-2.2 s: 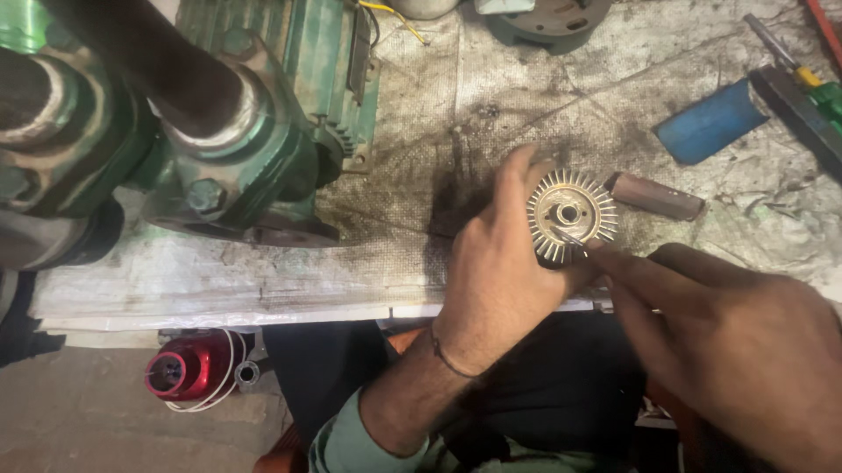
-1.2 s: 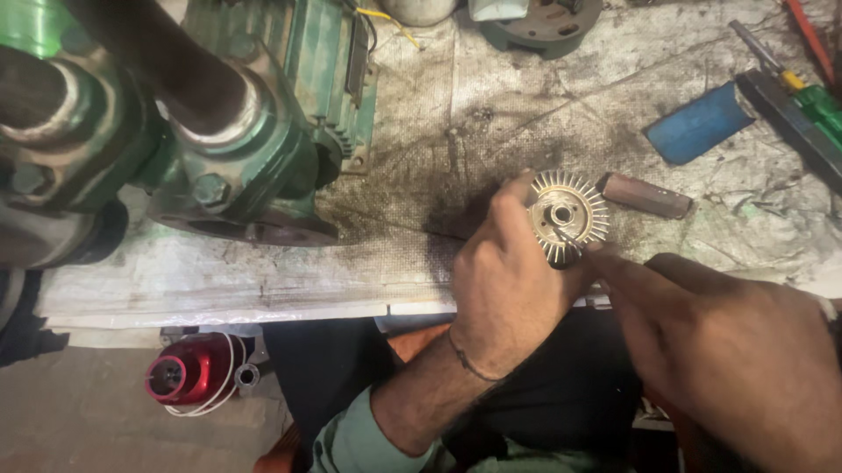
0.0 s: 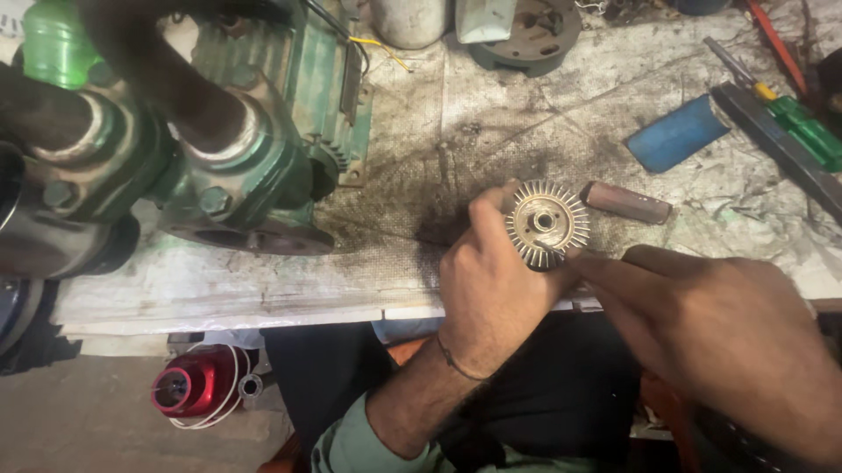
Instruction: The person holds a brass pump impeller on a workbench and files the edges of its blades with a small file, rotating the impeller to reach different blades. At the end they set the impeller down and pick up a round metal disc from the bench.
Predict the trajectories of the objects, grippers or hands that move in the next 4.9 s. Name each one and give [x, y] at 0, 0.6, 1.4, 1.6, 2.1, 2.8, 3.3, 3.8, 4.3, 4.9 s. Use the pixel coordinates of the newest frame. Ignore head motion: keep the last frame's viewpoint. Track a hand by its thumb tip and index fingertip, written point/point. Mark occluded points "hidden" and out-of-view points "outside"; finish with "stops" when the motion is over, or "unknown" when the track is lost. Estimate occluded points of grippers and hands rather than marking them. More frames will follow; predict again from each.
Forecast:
small thin metal file: [558, 252] [546, 245] [546, 243] [568, 252] [579, 253] [584, 253] [580, 250] [578, 247] [570, 228] [564, 240]
left hand: [591, 254]/[504, 183] [584, 256]/[503, 183] [583, 255]/[501, 180] [596, 261]/[506, 167] [592, 263]/[516, 179] [595, 266]/[519, 194] [586, 268]/[523, 195] [594, 273]/[509, 169] [573, 271]/[520, 173] [580, 263]/[518, 177]
right hand: [593, 304]/[575, 261] [597, 304]/[565, 253] [586, 297]/[568, 251] [613, 304]/[590, 268] [613, 297]/[597, 258] [622, 305]/[615, 269] [608, 299]/[596, 255] [619, 306]/[610, 264] [598, 286]/[589, 241] [597, 299]/[589, 265]

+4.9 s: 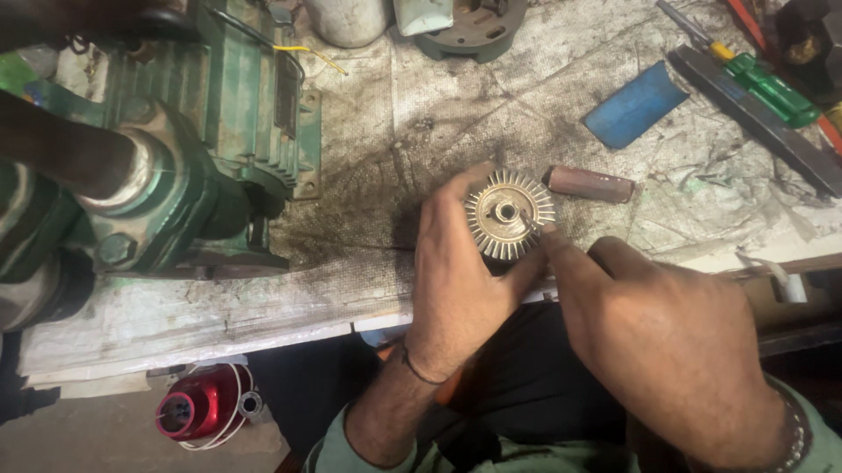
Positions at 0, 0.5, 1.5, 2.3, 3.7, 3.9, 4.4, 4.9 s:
small thin metal file: [535, 226] [536, 232] [540, 213] [543, 214] [539, 202] [540, 204] [543, 208] [545, 211]
right hand: [574, 282]/[564, 248] [564, 274]/[549, 233] [579, 265]/[566, 222] [575, 259]/[565, 221] [576, 239]/[572, 221] [572, 244]/[559, 222] [556, 238]/[542, 213] [581, 256]/[579, 238]

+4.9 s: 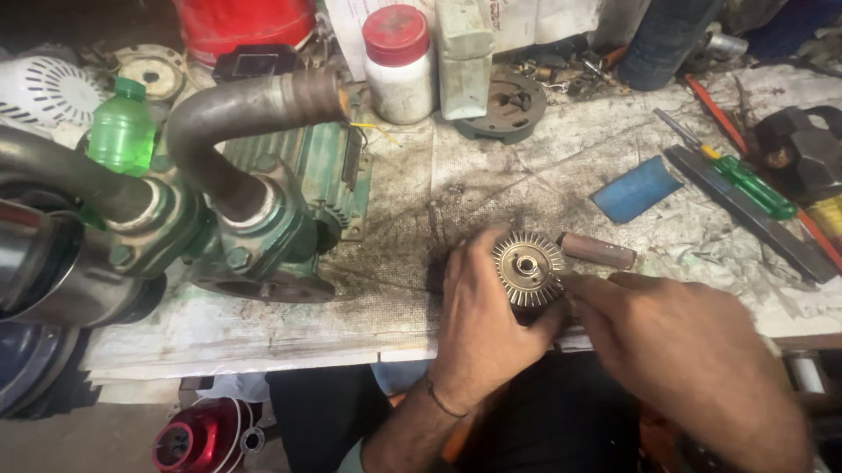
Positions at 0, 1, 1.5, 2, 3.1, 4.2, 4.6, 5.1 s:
left hand: [560, 303]/[499, 224] [585, 297]/[493, 227] [575, 301]/[497, 232] [577, 303]/[500, 236] [563, 305]/[505, 228] [554, 309]/[503, 233] [560, 297]/[510, 230] [558, 303]/[513, 229]
right hand: [591, 319]/[590, 302] [593, 319]/[585, 294] [601, 315]/[594, 295] [597, 321]/[592, 287] [580, 310]/[576, 286] [581, 312]/[566, 287] [579, 311]/[578, 290] [580, 302]/[571, 279]

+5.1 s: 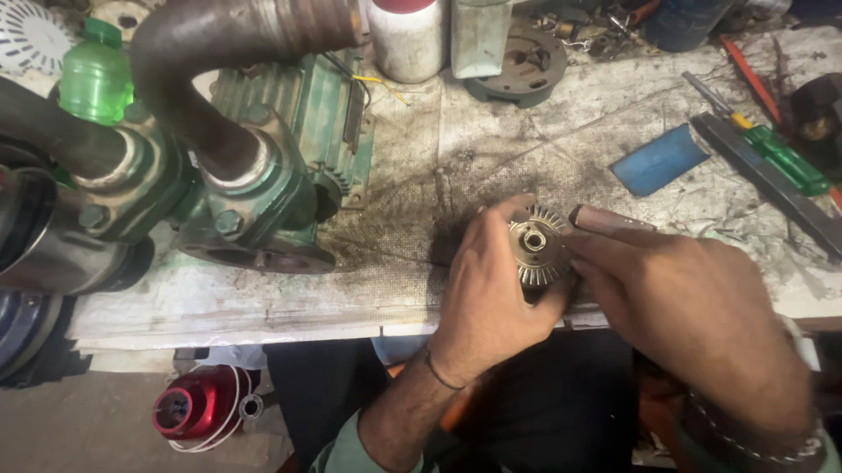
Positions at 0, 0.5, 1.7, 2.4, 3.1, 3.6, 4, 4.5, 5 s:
left hand: [567, 277]/[524, 199] [569, 277]/[522, 197] [565, 279]/[516, 197] [581, 273]/[509, 185] [566, 270]/[519, 189] [568, 271]/[527, 194] [566, 274]/[523, 194] [569, 270]/[526, 191] [572, 263]/[516, 183]
right hand: [590, 276]/[581, 252] [581, 271]/[575, 246] [585, 266]/[580, 245] [593, 261]/[579, 222] [588, 261]/[582, 236] [587, 265]/[577, 236] [578, 264]/[567, 232] [577, 259]/[568, 238] [580, 252]/[569, 228]

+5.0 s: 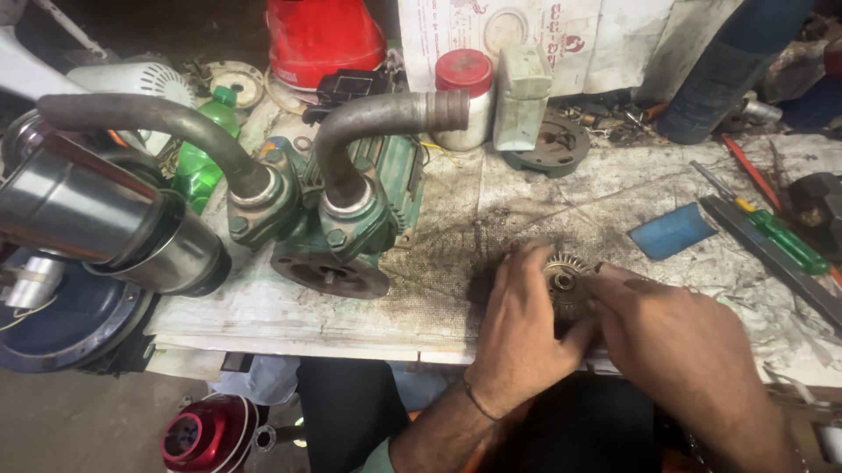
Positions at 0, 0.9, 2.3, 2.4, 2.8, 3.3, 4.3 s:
left hand: [592, 319]/[543, 242] [586, 325]/[538, 246] [584, 327]/[532, 250] [585, 322]/[533, 246] [583, 324]/[532, 249] [582, 324]/[536, 251] [573, 327]/[542, 250]
right hand: [600, 310]/[589, 287] [606, 321]/[598, 298] [583, 325]/[561, 286] [588, 319]/[565, 279] [601, 307]/[586, 289] [605, 322]/[579, 289] [591, 306]/[561, 280]

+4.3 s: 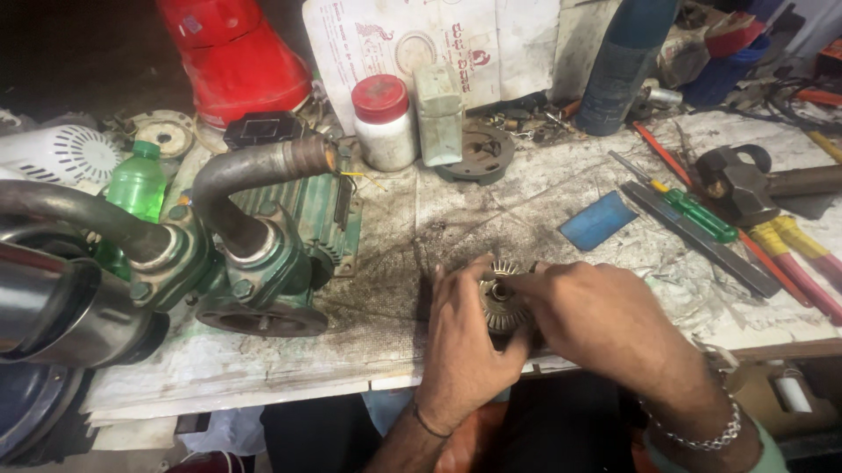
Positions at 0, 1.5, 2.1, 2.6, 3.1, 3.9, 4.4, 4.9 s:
brass pump impeller: [503, 293] [509, 298] [516, 299] [519, 299] [518, 298] [516, 298] stops
small thin metal file: hidden [518, 289] [527, 288] [533, 284] [524, 282] [526, 279] [518, 280] [534, 282]
left hand: [527, 327]/[486, 258] [544, 323]/[474, 261] [547, 329]/[488, 260] [551, 335]/[490, 265] [546, 331]/[490, 264] [544, 333]/[490, 263] [551, 334]/[485, 261] [545, 325]/[483, 259]
right hand: [539, 305]/[509, 284] [559, 314]/[532, 290] [578, 293]/[540, 282] [607, 323]/[556, 287] [604, 298]/[550, 281] [578, 300]/[538, 280] [553, 303]/[520, 279] [582, 311]/[544, 280]

